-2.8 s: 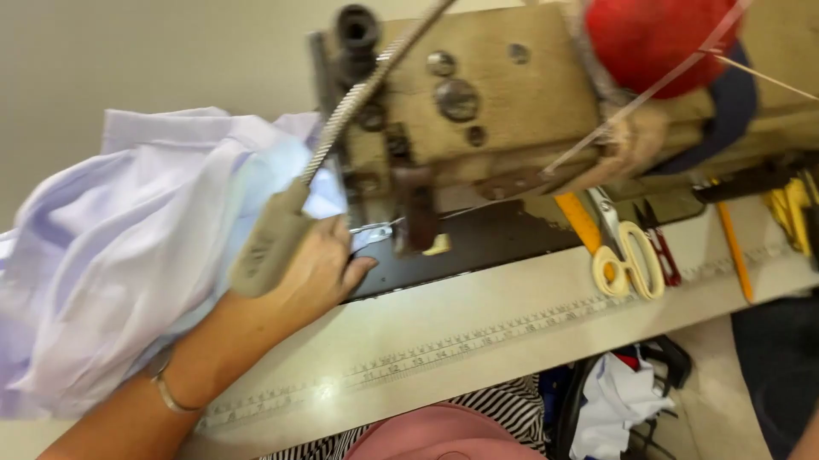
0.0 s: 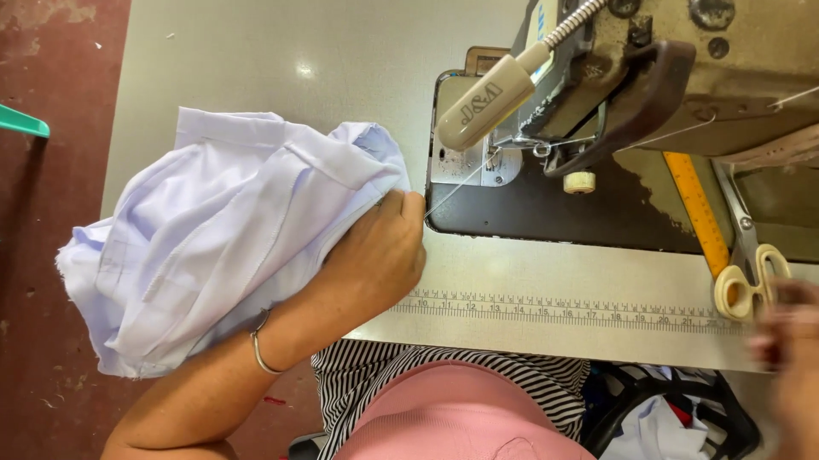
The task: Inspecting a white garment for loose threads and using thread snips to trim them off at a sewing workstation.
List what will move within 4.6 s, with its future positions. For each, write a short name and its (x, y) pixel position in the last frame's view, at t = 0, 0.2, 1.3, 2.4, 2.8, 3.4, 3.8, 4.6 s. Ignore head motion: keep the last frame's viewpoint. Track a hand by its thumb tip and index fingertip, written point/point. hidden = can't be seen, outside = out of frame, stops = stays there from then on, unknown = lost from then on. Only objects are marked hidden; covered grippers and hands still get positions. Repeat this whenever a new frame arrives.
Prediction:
white garment: (230, 236) (230, 236) (225, 227) (215, 225) (213, 227) (215, 226) (228, 228) (422, 325)
red-handled thread snips: hidden hidden (469, 265) (457, 227) (445, 227) (448, 225) (521, 228) (694, 272)
left hand: (402, 240)/(408, 229) (399, 230)/(403, 222) (422, 188)/(432, 191) (414, 190)/(433, 193) (412, 192)/(432, 199) (420, 200)/(439, 198) (402, 260)/(399, 243) (443, 264)/(445, 248)

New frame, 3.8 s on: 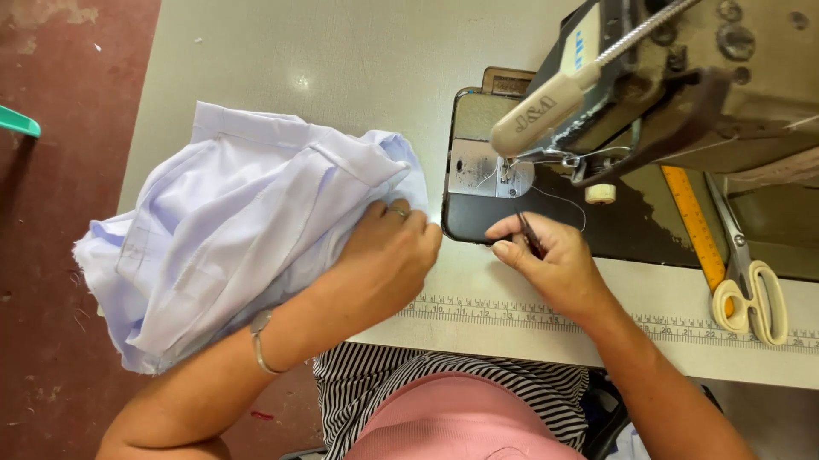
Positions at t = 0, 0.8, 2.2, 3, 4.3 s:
white garment: (246, 230) (452, 326) (452, 290) (438, 289) (434, 286)
red-handled thread snips: (532, 239) (705, 281) (752, 309) (563, 299) (560, 295)
left hand: (414, 267)/(412, 250) (480, 266)/(480, 251) (542, 243)/(514, 246) (532, 222)/(503, 245) (530, 223)/(511, 249)
right hand: (491, 251)/(490, 232) (628, 295)/(622, 282) (664, 304)/(639, 260) (539, 287)/(497, 285) (537, 284)/(496, 280)

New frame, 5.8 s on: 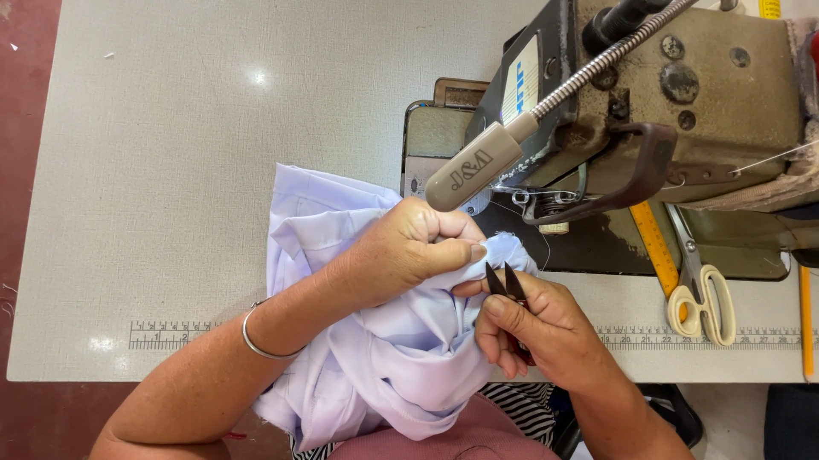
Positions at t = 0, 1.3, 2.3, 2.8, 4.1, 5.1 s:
red-handled thread snips: (512, 310) (546, 312) (484, 330) stops
left hand: (486, 249)/(464, 282) (452, 284)/(428, 287) (423, 291)/(420, 294) (429, 282)/(415, 278) (441, 263)/(428, 288) (440, 264)/(427, 287)
right hand: (487, 300)/(459, 296) (557, 296)/(511, 321) (491, 302)/(450, 324) (483, 299)/(441, 322) (488, 295)/(448, 321) (488, 297)/(449, 321)

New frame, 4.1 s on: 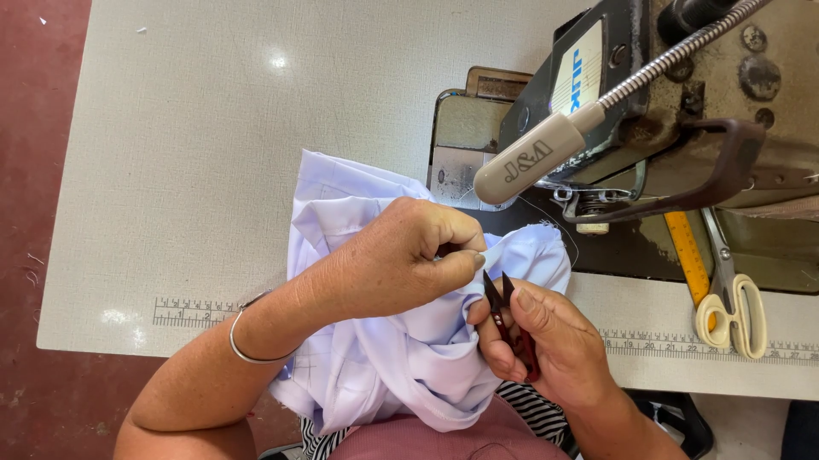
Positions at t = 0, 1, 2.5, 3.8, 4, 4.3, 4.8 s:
left hand: (471, 256)/(457, 281) (469, 257)/(455, 279) (476, 261)/(461, 282) (488, 244)/(457, 269) (487, 246)/(459, 273) stops

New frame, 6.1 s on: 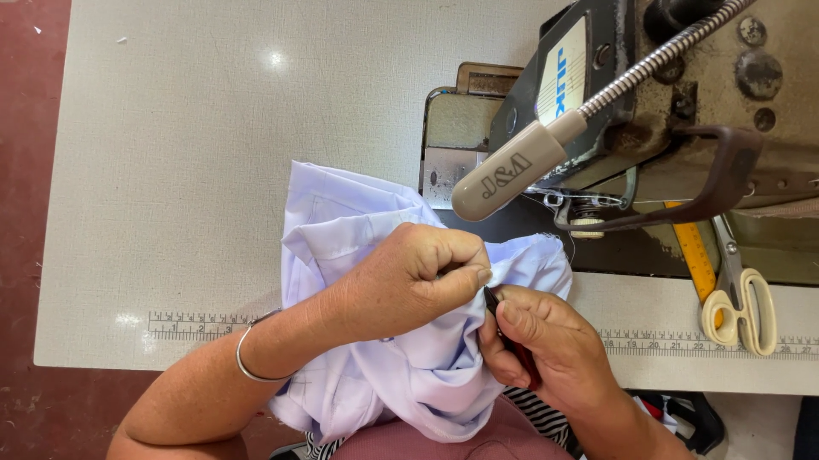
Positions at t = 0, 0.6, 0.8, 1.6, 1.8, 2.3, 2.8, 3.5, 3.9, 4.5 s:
red-handled thread snips: (511, 333) (543, 326) (563, 307) (539, 329) (540, 328) (545, 329) (544, 327) (545, 326) (545, 326) (536, 323)
left hand: (480, 272)/(460, 295) (484, 282)/(454, 295) (464, 295)/(446, 289) (516, 259)/(499, 288) (512, 261)/(520, 280) (512, 265)/(534, 280) (509, 265)/(529, 284) (510, 265)/(527, 287) (510, 268)/(529, 285) (521, 270)/(514, 296)
right hand: (504, 308)/(486, 337) (550, 319)/(503, 326) (543, 317)/(515, 290) (526, 313)/(501, 313) (533, 313)/(505, 306) (539, 312)/(509, 302) (536, 310)/(508, 300) (534, 307)/(505, 300) (535, 310)/(506, 301) (524, 317)/(499, 308)

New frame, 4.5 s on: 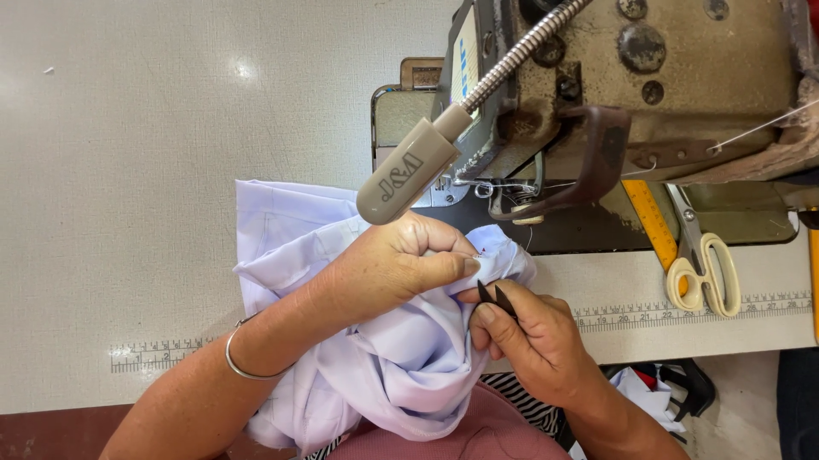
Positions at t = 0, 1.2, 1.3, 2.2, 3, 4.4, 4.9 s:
white garment: (374, 325) (377, 343) stops
red-handled thread snips: (500, 313) (548, 320) (545, 322) (525, 289) (530, 299) (528, 363) (516, 345)
left hand: (476, 264)/(472, 290) (487, 280)/(483, 297) (488, 281)/(479, 301) (474, 274)/(468, 288) (478, 301)/(484, 306) (480, 293)/(478, 310) (479, 287)/(481, 311)
right hand: (487, 309)/(464, 302) (512, 306)/(512, 286) (509, 306)/(513, 286) (499, 291)/(500, 300) (497, 307)/(499, 319) (517, 362)/(473, 356) (506, 343)/(475, 327)

